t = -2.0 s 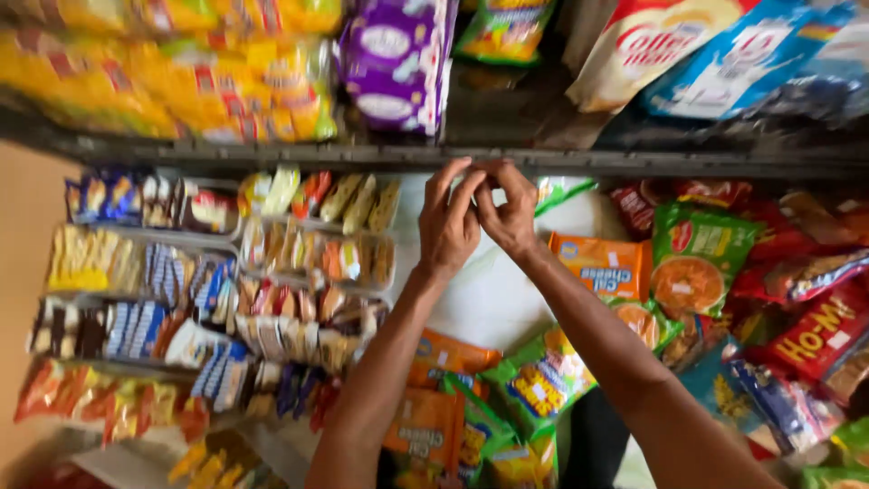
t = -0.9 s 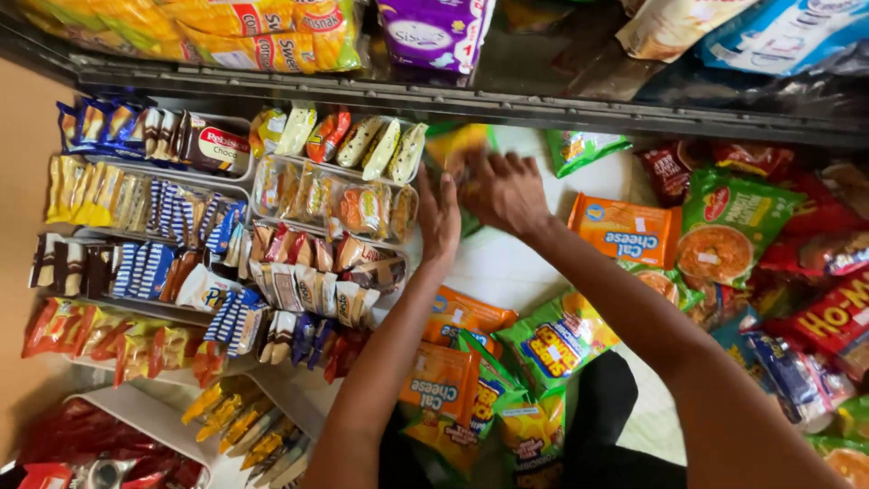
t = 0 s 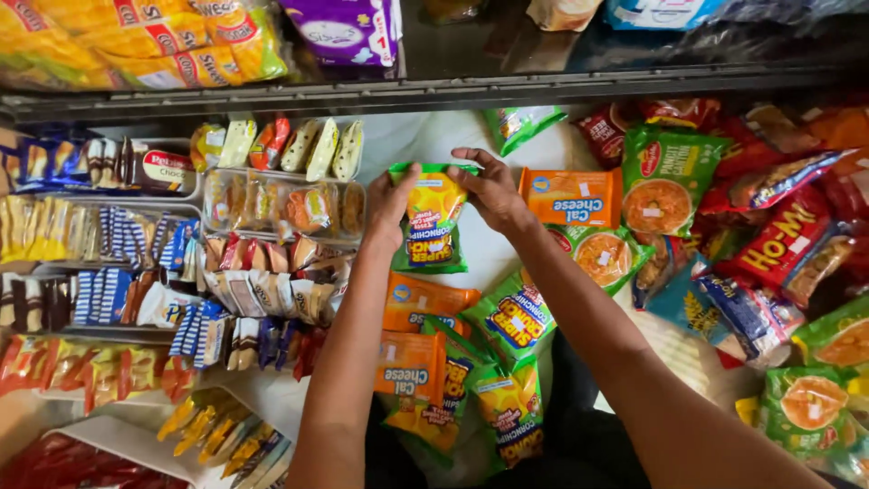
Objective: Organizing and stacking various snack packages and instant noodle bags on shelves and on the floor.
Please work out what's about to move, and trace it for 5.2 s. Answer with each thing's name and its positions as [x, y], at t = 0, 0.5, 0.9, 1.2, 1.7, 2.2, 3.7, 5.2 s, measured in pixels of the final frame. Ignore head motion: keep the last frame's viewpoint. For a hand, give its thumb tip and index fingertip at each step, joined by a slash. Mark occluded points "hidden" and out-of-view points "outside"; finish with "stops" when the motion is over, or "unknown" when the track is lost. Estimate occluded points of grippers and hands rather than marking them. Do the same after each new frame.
green Super Crunch corn chips bag: [430, 217] [443, 217] [454, 229] [437, 202] [455, 216] [447, 200] outside outside
left hand: [416, 167]/[418, 171] [420, 173]/[421, 183] [429, 188]/[420, 198] [396, 175]/[396, 186] [454, 222]/[440, 178] [447, 189]/[435, 162] [476, 23]/outside outside
right hand: [452, 170]/[453, 155] [460, 154]/[456, 151] [441, 162]/[441, 161] [456, 205]/[449, 175] [462, 214]/[449, 175] [456, 161]/[458, 147] [505, 20]/outside outside

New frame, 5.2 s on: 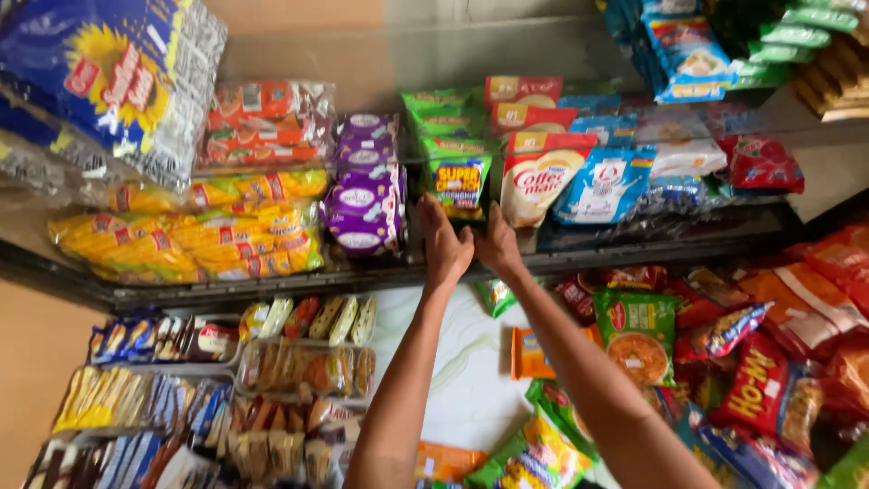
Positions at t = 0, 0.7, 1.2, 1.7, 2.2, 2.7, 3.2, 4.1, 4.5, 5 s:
green Super Crunch corn chips bag: [458, 183] [447, 208] stops
green Super Crunch corn chips bag: [497, 296] [497, 296] [477, 321] [463, 349] [462, 346] [446, 307] [445, 320] [435, 310] [446, 291] [450, 353]
orange Cal Cheese wafer pack: [540, 352] [540, 352] [540, 352] [533, 369] [527, 358] stops
left hand: [466, 228]/[426, 195] [468, 309]/[469, 296] [460, 334]/[445, 321] [441, 331]/[424, 331] [447, 345]/[447, 330] [411, 305]/[424, 296] [431, 303]/[427, 296] [397, 291]/[403, 292] [384, 310]/[375, 301] [445, 310]/[443, 304]
right hand: [469, 227]/[496, 200] [494, 317]/[490, 313] [488, 386]/[467, 337] [461, 336]/[468, 337] [456, 338]/[454, 331] [437, 343]/[443, 293] [461, 310]/[458, 278] [454, 352]/[450, 307] [489, 291]/[487, 281] [451, 330]/[450, 311]

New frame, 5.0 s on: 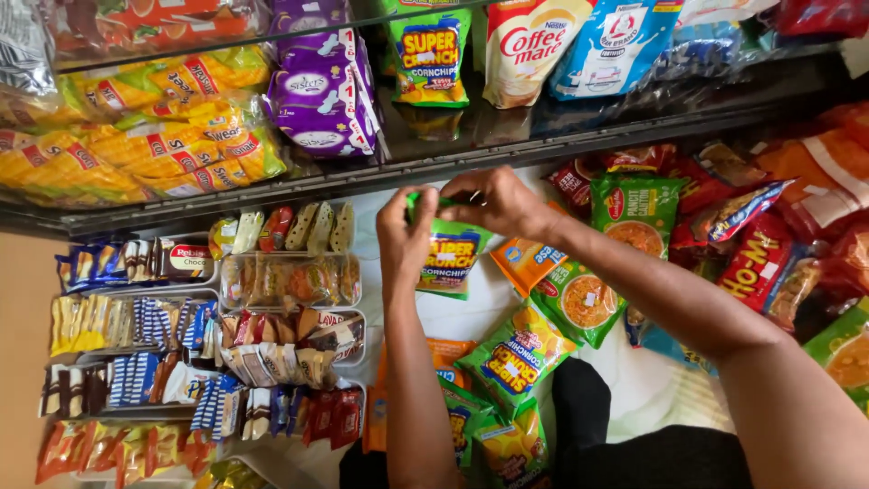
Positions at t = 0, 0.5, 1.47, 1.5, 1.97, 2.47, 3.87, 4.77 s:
green Super Crunch corn chips bag: [448, 247] [448, 207] [436, 73] [434, 69] [447, 92] stops
green Super Crunch corn chips bag: [519, 356] [519, 356] [519, 356] [519, 356] [519, 356] [534, 335] [621, 273] [621, 273]
green Super Crunch corn chips bag: [459, 418] [459, 418] [459, 418] [459, 418] [459, 418] hidden [539, 260] [543, 285]
orange Cal Cheese wafer pack: [532, 258] [532, 258] [532, 258] [532, 258] [532, 258] [532, 258] [581, 187] [596, 189]
orange Cal Cheese wafer pack: [448, 359] [448, 359] [448, 359] [448, 359] [448, 359] [408, 364] [437, 226] [433, 232]
orange Cal Cheese wafer pack: hidden hidden hidden hidden hidden hidden [551, 193] [580, 215]
green pancit canton noodle pack: [634, 217] [634, 217] [634, 217] [634, 217] [634, 217] [634, 217] [666, 203] [642, 229]
red and blue noodle pack: [733, 215] [733, 215] [733, 215] [733, 215] [733, 215] [733, 215] [733, 215] [747, 185]
left hand: [441, 194]/[438, 187] [426, 188]/[426, 181] [428, 124]/[403, 90] [428, 125]/[403, 92] [436, 420]/[464, 351] [443, 419]/[455, 399] [495, 286]/[500, 216] [549, 224]/[543, 218]
right hand: [449, 217]/[446, 196] [477, 183]/[483, 136] [442, 111]/[463, 89] [442, 111]/[464, 88] [486, 363]/[449, 299] [474, 400]/[441, 382] [555, 215]/[560, 179] [629, 213]/[630, 187]

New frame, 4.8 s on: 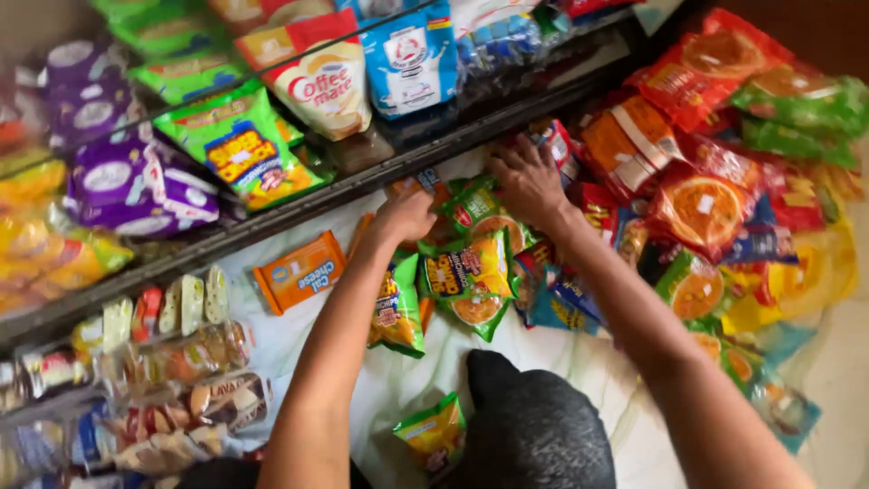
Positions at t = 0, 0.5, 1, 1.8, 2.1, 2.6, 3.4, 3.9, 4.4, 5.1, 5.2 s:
green Super Crunch corn chips bag: [434, 435] [434, 435] [460, 437] [439, 207] [450, 149] [433, 177] [400, 123] [380, 116] [347, 104] [360, 107] [361, 106]
green pancit canton noodle pack: [482, 215] [512, 187] [473, 198] [496, 193] stops
red and blue noodle pack: [557, 149] [552, 158] [548, 166] stops
left hand: [430, 216]/[426, 210] [480, 227]/[477, 221] [441, 438]/[472, 419] [460, 200]/[441, 160] [465, 173]/[429, 124] [411, 139]/[418, 141] [405, 147]/[394, 121] [365, 128]/[369, 119] [339, 114]/[330, 108] [270, 136]/[192, 119] [171, 175]/[74, 188]
right hand: [493, 188]/[485, 164] [535, 222]/[518, 176] [482, 224]/[461, 191] [444, 252]/[451, 168] [455, 200]/[486, 125] [451, 118]/[450, 139] [433, 100]/[432, 84] [402, 135]/[417, 81] [401, 143]/[402, 104] [371, 141]/[383, 91] [371, 142]/[382, 93]

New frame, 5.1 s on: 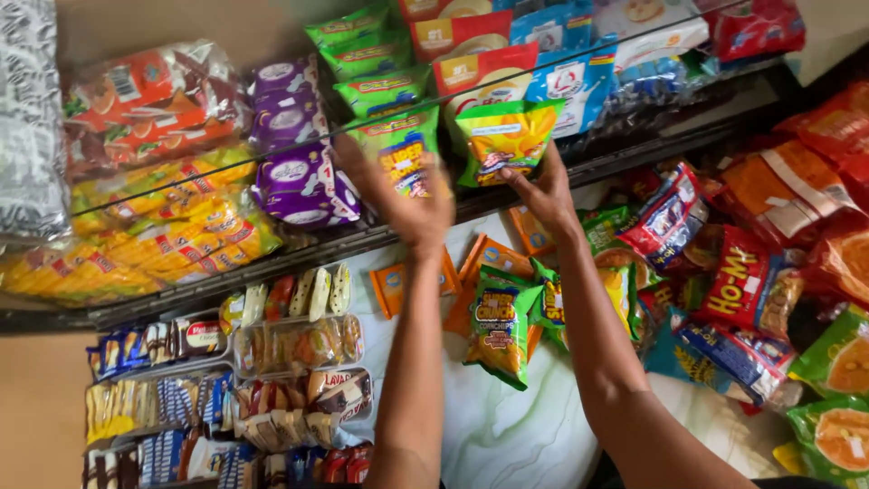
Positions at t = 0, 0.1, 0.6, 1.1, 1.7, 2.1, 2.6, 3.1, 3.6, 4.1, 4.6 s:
green Super Crunch corn chips bag: [401, 156] [401, 156] [401, 156] [390, 160] [389, 136] [347, 152] stops
green Super Crunch corn chips bag: [506, 141] [508, 141] [496, 148] [518, 142] [527, 141] [531, 139] [539, 144] [533, 146] [456, 151] [448, 177] [403, 185]
left hand: [429, 158]/[376, 138] [344, 180]/[277, 181] [319, 195]/[283, 201] [439, 180]/[348, 166] [444, 160]/[377, 130] [361, 133]/[330, 114] [322, 41]/[348, 24] [311, 57]/[321, 46] [412, 166]/[407, 145] [424, 159]/[422, 145] [367, 153]/[368, 143]
right hand: [498, 172]/[516, 130] [498, 173]/[514, 132] [489, 176]/[505, 136] [499, 171]/[521, 135] [506, 173]/[531, 140] [510, 175]/[537, 140] [519, 176]/[545, 141] [515, 179]/[537, 147] [462, 195]/[482, 152] [462, 178]/[467, 153] [437, 234]/[441, 176]

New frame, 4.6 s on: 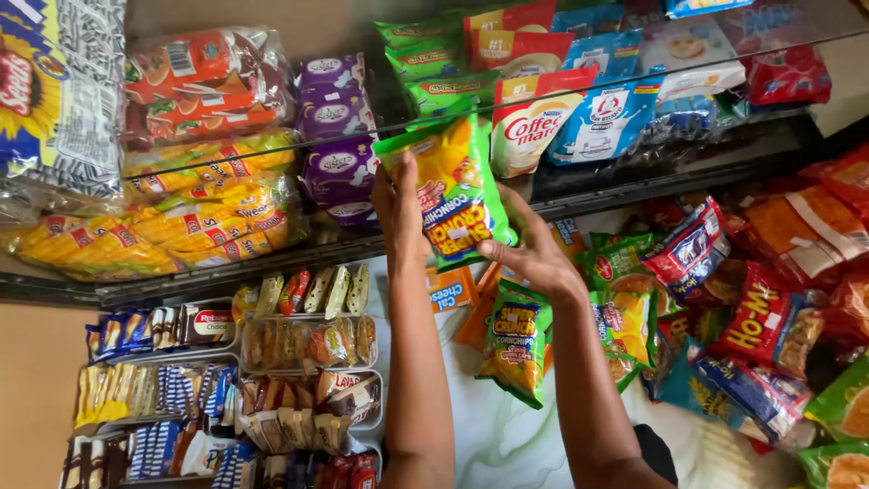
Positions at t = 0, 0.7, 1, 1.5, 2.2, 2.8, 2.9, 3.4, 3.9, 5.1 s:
green Super Crunch corn chips bag: [445, 190] [510, 220] [491, 178] [420, 158] [401, 143] [385, 75] [382, 66] [378, 58] [387, 53] hidden
green Super Crunch corn chips bag: [517, 341] [517, 341] [517, 341] [517, 341] [517, 341] [517, 341] [517, 341] [517, 341] [517, 341] [522, 323]
left hand: [414, 156]/[412, 146] [515, 245]/[499, 164] [458, 184]/[459, 162] [372, 159]/[374, 147] [391, 132]/[367, 111] [406, 111]/[387, 77] [403, 105]/[385, 73] [396, 87]/[368, 49] [410, 94]/[369, 42] [520, 184]/[517, 162]
right hand: [477, 241]/[484, 185] [514, 247]/[520, 182] [527, 224]/[550, 138] [425, 205]/[450, 158] [411, 230]/[432, 179] [387, 209]/[392, 178] [386, 204]/[392, 169] [391, 167]/[387, 157] [408, 149]/[395, 143] [507, 304]/[514, 286]

